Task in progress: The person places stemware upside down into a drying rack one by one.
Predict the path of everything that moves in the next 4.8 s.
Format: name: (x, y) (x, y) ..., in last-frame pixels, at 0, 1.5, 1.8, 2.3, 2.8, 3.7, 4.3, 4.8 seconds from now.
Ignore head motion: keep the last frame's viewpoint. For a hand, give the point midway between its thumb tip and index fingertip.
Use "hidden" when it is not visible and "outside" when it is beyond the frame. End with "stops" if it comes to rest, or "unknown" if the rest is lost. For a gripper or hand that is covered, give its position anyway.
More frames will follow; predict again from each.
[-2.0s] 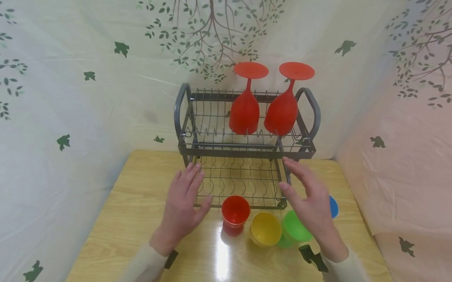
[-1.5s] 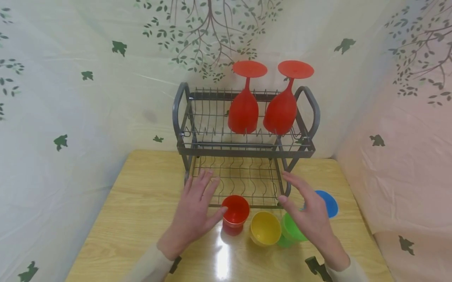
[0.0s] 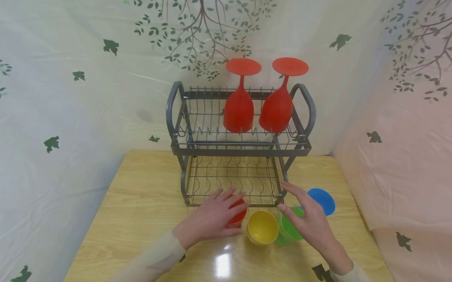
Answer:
red plastic wine glass: (238, 214) (221, 214) (216, 212) (210, 211) (203, 205) (204, 194) (209, 186) (216, 186)
left hand: (248, 217) (230, 211) (223, 207) (212, 200) (196, 195) (180, 185) (183, 182) (190, 183)
right hand: (281, 194) (274, 192) (273, 191) (271, 190) (269, 189) (267, 185) (268, 184) (256, 184)

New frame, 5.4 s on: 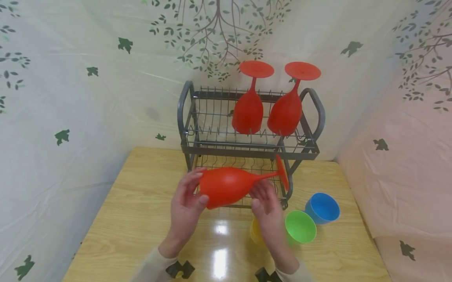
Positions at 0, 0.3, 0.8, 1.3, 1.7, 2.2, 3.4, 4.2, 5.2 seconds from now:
red plastic wine glass: (235, 185) (237, 185) (237, 185) (236, 182) (236, 180) (242, 177) (248, 160) (240, 137) (228, 103)
left hand: (208, 184) (209, 185) (209, 185) (207, 182) (203, 180) (193, 176) (192, 161) stops
right hand: (254, 185) (250, 185) (245, 186) (243, 184) (243, 182) (250, 178) (256, 160) (247, 137) (236, 102)

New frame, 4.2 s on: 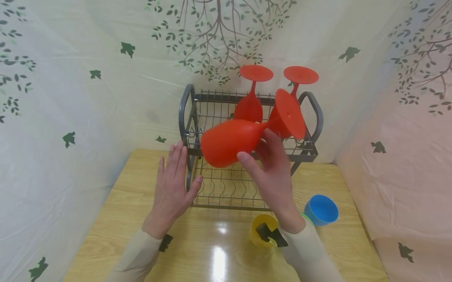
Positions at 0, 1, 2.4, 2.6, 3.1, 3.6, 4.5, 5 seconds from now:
red plastic wine glass: (241, 139) (229, 106) (213, 101) (212, 103) (211, 105) stops
right hand: (247, 139) (237, 106) (216, 99) (215, 100) (214, 102) (215, 103) (233, 103) (252, 108)

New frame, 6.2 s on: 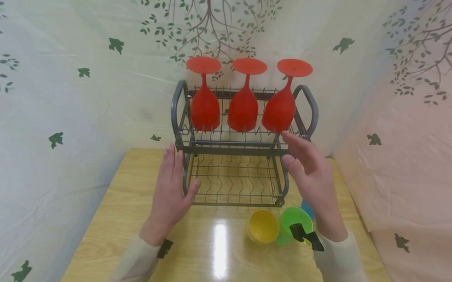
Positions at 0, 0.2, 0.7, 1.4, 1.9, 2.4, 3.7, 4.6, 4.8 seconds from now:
yellow plastic wine glass: (263, 226) (263, 226) (263, 226) (263, 226) (263, 226) (263, 226) (258, 228) (242, 220) (239, 219)
left hand: (189, 165) (192, 170) (213, 184) (245, 198) (264, 213) (279, 230) (270, 235) (244, 217) (236, 211)
right hand: (286, 145) (288, 155) (287, 171) (296, 184) (299, 187) (298, 189) (292, 191) (289, 189) (286, 188)

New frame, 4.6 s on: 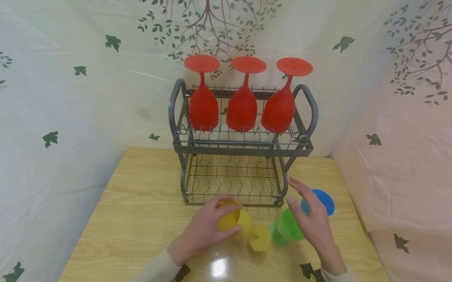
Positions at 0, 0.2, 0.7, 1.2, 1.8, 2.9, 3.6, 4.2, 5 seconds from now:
yellow plastic wine glass: (241, 221) (238, 220) (228, 210) (222, 202) (217, 198) (217, 191) (223, 189) (225, 190) (238, 188)
left hand: (243, 218) (234, 212) (214, 200) (201, 194) (194, 190) (192, 184) (198, 184) (201, 186) (201, 196)
right hand: (289, 189) (286, 188) (277, 188) (270, 187) (263, 187) (248, 189) (234, 189) (234, 191) (247, 188)

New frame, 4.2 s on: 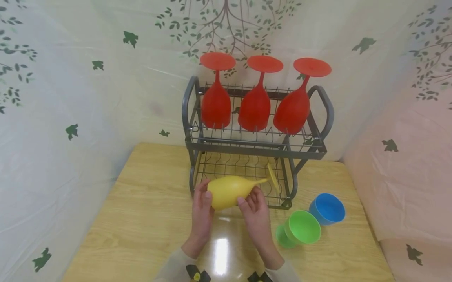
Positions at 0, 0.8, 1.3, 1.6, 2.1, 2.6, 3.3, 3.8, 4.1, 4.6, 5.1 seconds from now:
yellow plastic wine glass: (236, 190) (249, 188) (257, 185) (262, 182) (265, 180) (268, 179) (273, 176) stops
left hand: (211, 184) (211, 194) (209, 201) (207, 204) (208, 207) (208, 209) unknown
right hand: (244, 190) (257, 188) (264, 185) (268, 182) (270, 179) (269, 178) (276, 176) (277, 175) (277, 174) (276, 176) (270, 183)

